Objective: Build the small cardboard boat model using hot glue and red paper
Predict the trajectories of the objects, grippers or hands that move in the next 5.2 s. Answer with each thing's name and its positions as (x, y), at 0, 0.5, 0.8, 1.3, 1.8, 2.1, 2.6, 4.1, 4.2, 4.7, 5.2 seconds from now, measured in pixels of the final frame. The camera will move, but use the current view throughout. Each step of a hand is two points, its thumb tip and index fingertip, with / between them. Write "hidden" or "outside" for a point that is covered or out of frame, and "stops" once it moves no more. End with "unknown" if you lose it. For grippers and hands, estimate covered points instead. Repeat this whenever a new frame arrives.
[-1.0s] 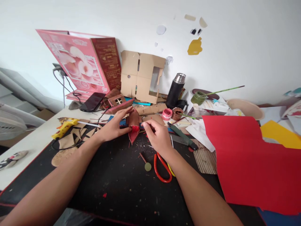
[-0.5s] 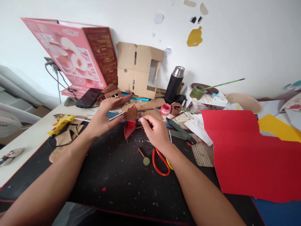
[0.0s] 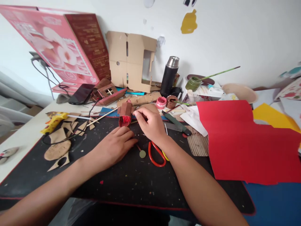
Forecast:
small brown stick with green cardboard disc: (141, 152) (140, 150) (129, 136) (128, 129) (128, 123) (128, 124) (128, 124) (80, 90) (69, 94) (11, 113) (18, 128)
left hand: (133, 144)/(138, 142) (129, 145)/(133, 146) (119, 135)/(123, 134) (120, 125)/(123, 126) (123, 123)/(126, 123) (124, 123)/(126, 123) (124, 123)/(127, 122) (77, 97)/(75, 95) (65, 96)/(63, 94) (4, 123)/(19, 123) (6, 130)/(34, 132)
right hand: (135, 111)/(133, 115) (135, 112)/(132, 116) (134, 113)/(132, 116) (131, 118)/(130, 122) (132, 121)/(131, 122) (133, 123)/(133, 126) (133, 123)/(134, 126) (135, 112)/(134, 117) (131, 115)/(130, 120) (75, 144)/(82, 149) (44, 124)/(49, 130)

